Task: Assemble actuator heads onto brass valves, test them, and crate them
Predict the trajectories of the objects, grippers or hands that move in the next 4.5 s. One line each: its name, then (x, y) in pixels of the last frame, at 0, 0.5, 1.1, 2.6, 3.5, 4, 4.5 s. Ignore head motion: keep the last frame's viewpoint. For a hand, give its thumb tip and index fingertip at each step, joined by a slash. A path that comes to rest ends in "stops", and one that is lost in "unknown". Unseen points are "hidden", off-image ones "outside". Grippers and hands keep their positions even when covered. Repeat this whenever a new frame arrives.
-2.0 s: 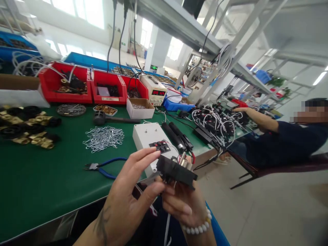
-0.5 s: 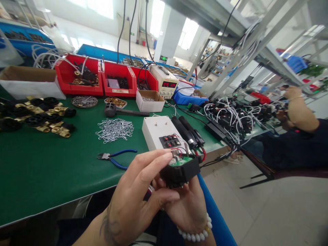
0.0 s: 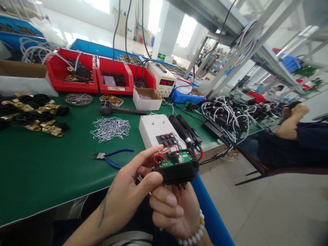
black actuator head with white cable: (174, 167) (176, 167) (173, 162) (74, 140) (62, 153) (53, 163) (53, 163)
white test lead with black connector: hidden hidden hidden hidden (181, 141) (181, 141) (206, 171)
black test lead: (213, 159) (213, 159) (213, 159) (213, 159) (213, 159) (167, 171) (169, 171)
left hand: (163, 168)/(162, 146) (162, 164)/(161, 147) (159, 159)/(164, 147) unknown
right hand: (168, 160)/(153, 178) (166, 160)/(155, 180) (169, 160)/(160, 189) (137, 217)/(132, 211) (156, 198)/(149, 184) (150, 169)/(149, 172) (170, 186)/(166, 180)

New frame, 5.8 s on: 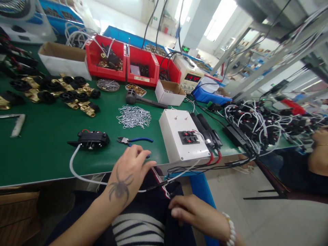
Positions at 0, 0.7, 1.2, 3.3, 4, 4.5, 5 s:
black actuator head with white cable: (93, 139) (93, 139) (126, 147) (132, 144) stops
brass valve with black collar: hidden hidden hidden (10, 83) (72, 118) (117, 143) (153, 160)
right hand: (169, 204)/(168, 209) (174, 119)/(174, 120) (180, 119)/(182, 120) unknown

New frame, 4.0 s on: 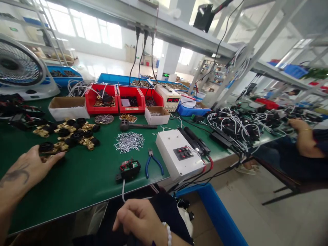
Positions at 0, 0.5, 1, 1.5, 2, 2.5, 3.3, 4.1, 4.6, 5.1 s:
brass valve with black collar: (79, 155) (116, 168) (144, 175) (155, 185) (155, 187) (143, 199) (132, 176) (130, 177) (129, 178) (129, 185)
blue-handled cutting pliers: (152, 161) (152, 161) (152, 161) (152, 161) (152, 161) (152, 161) (154, 156) (176, 181) (163, 188) (152, 192)
right hand: (116, 214)/(113, 235) (136, 182)/(130, 175) (151, 186)/(145, 170) (161, 180)/(150, 185) (159, 182)/(150, 193) (150, 188)/(137, 214) (154, 160)/(153, 154) (179, 186)/(164, 178) (153, 182)/(144, 187) (147, 184)/(144, 216)

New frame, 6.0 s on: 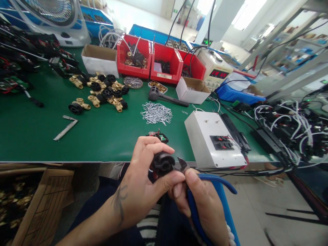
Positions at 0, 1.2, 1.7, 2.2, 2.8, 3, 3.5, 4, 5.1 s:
black actuator head with white cable: (158, 137) (158, 137) (158, 137) (158, 137) (158, 137) (158, 137) (158, 137) (158, 137) (169, 136)
brass valve with black collar: (163, 164) (158, 164) (162, 160) (165, 157) (174, 165) (177, 165) (190, 166) (200, 154) (176, 166)
blue-handled cutting pliers: (194, 179) (191, 173) (182, 144) (176, 142) (183, 140) stops
left hand: (180, 171)/(173, 153) (179, 164)/(168, 157) unknown
right hand: (187, 166)/(177, 198) (180, 162)/(172, 195) (171, 145)/(172, 145) (173, 145)/(174, 138) (178, 180)/(174, 154) (178, 181)/(178, 154) (186, 177)/(191, 153) (214, 156)/(198, 151) (184, 169)/(175, 154)

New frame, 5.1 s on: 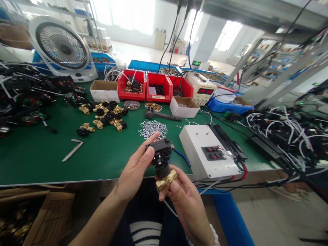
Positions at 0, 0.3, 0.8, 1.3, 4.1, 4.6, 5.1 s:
black actuator head with white cable: (160, 150) (164, 154) (171, 151) (141, 149) (144, 152) stops
brass valve with black collar: (166, 178) (167, 180) (172, 172) (145, 159) (147, 165) stops
left hand: (152, 146)/(157, 134) (162, 161)/(167, 140) (172, 179)/(161, 142) (146, 161)/(136, 144) unknown
right hand: (172, 179)/(165, 166) (173, 180)/(165, 169) (179, 170)/(172, 159) (168, 143)/(169, 139) (159, 145)/(155, 142) (156, 154)/(151, 150) (155, 150)/(152, 151)

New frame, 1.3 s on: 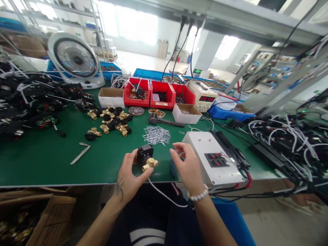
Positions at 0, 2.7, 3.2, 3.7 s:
right hand: (172, 148)/(173, 145) (163, 150)/(159, 148) (159, 159)/(155, 155) (159, 155)/(156, 156)

